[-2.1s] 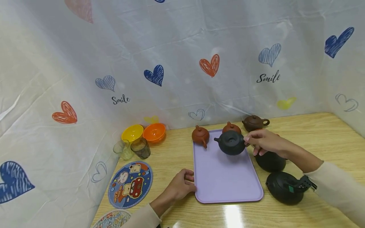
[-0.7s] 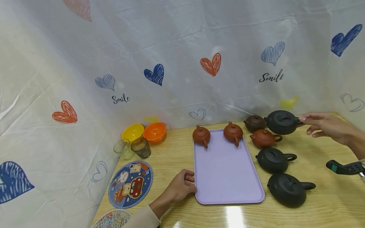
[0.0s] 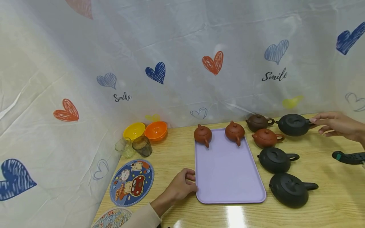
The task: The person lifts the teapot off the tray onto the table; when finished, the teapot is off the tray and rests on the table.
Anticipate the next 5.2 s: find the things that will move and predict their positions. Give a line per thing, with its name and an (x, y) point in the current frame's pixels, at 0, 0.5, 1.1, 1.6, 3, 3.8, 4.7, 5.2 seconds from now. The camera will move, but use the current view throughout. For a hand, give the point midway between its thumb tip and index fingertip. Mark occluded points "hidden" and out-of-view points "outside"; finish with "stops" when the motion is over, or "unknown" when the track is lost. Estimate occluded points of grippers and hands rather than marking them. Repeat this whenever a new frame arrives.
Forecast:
black clay teapot: (294, 125) (290, 129) stops
right hand: (308, 121) (305, 125) (302, 122) (305, 119) (216, 116) (203, 143) (209, 137) (211, 134)

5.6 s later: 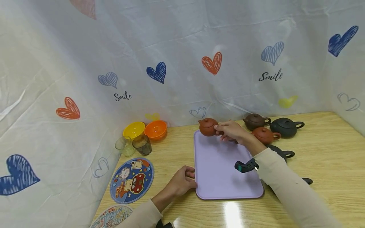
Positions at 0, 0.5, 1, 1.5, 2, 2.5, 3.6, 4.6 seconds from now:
red clay teapot: (208, 127) (217, 125) (229, 125) (245, 128) (276, 130) (293, 133) (295, 143) (296, 141)
right hand: (214, 131) (225, 129) (238, 130) (256, 131) (290, 133) (305, 136) (306, 142) (286, 126)

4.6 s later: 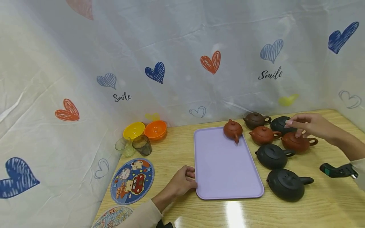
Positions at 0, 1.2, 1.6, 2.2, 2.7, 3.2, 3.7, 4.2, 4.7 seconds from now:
red clay teapot: (233, 130) (228, 131) (225, 132) (225, 132) (224, 132) (225, 132) (228, 130) (237, 130) (254, 133)
right hand: (287, 125) (232, 125) (230, 134) (230, 143) (231, 135) (232, 133) (237, 130) (250, 131) (270, 134)

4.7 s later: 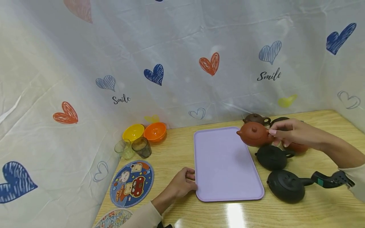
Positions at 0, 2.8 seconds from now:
red clay teapot: (254, 134) (310, 164)
left hand: (195, 180) (191, 174)
right hand: (270, 135) (332, 147)

